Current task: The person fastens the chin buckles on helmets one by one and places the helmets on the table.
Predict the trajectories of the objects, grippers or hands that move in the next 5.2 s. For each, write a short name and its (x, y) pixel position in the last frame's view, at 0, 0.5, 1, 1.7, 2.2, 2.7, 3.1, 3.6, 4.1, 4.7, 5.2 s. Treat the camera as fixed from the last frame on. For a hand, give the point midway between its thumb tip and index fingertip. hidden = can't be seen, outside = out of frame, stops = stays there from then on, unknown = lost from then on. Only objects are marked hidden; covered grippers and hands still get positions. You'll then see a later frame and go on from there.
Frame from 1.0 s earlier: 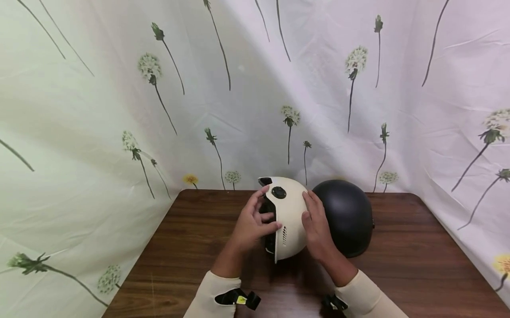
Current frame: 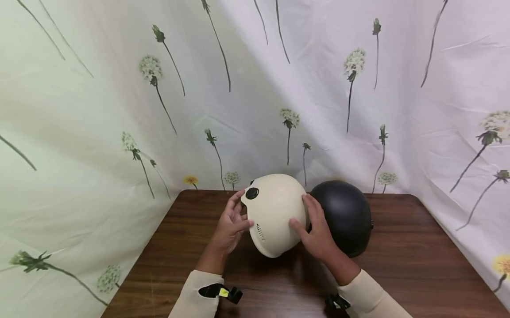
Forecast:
cream helmet: (277, 215) (271, 216) (271, 218) (268, 227) (267, 221) stops
left hand: (239, 206) (235, 207) (237, 211) (243, 214) (242, 209) (241, 206) (247, 202) (273, 206) (305, 218) (312, 217) (312, 219)
right hand: (287, 207) (279, 214) (275, 219) (279, 226) (288, 231) (297, 234) (311, 230) (336, 224) (352, 219) (362, 219) (360, 219)

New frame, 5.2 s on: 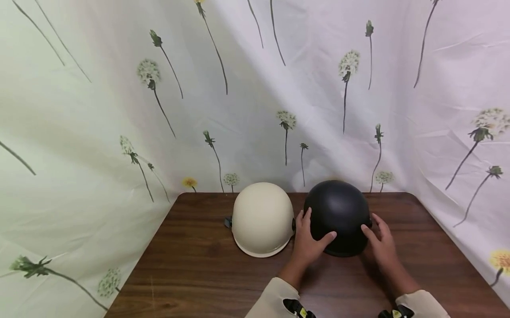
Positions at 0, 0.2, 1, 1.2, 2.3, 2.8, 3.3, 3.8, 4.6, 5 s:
right hand: (358, 218) (355, 219) (350, 221) (350, 221) (355, 221) (356, 222) (356, 224) (359, 226) (352, 226) (347, 229)

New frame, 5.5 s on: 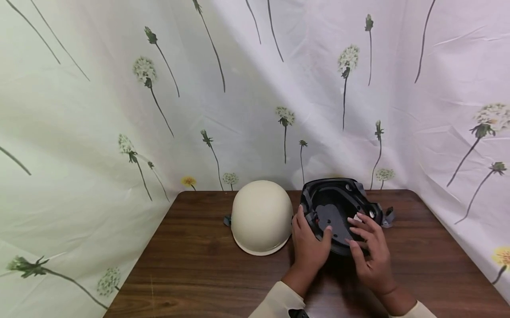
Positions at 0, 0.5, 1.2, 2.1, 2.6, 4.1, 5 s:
left hand: (304, 214) (303, 212) (301, 204) (309, 202) (311, 206) (307, 213) (303, 211)
right hand: (340, 233) (338, 234) (358, 225) (382, 203) (382, 198) (368, 202) (373, 198)

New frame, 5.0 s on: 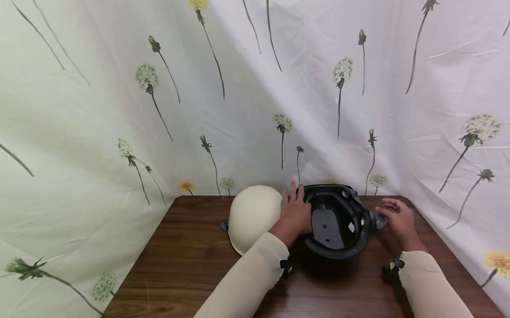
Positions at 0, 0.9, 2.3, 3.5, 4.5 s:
left hand: (299, 215) (303, 212) (305, 205) (305, 200) (306, 200)
right hand: (367, 203) (378, 180) (330, 189) (319, 195) (316, 198)

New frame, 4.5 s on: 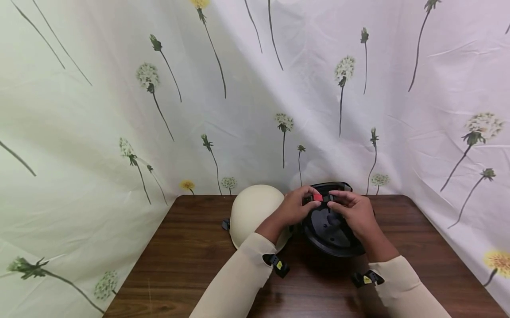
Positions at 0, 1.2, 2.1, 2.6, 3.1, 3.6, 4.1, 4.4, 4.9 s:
left hand: (308, 199) (310, 202) (310, 200) (308, 203) (306, 208) (304, 211) (299, 213) stops
right hand: (318, 197) (316, 202) (317, 198) (322, 200) (326, 205) (344, 207) (353, 216) (353, 219) (358, 220)

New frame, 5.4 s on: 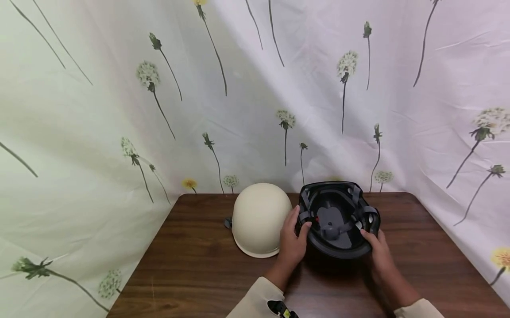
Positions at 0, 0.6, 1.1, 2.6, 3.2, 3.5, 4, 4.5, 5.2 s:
black helmet: (339, 221) (342, 220) (343, 219) (342, 224) (340, 225) (339, 224) (343, 225) (351, 216) (353, 212)
left hand: (293, 213) (295, 217) (304, 230) (310, 217) (335, 186) (336, 188) (333, 189) (325, 187) (315, 192)
right hand: (354, 225) (357, 225) (357, 224) (354, 231) (350, 232) (344, 235) (341, 239) (346, 235) (348, 234)

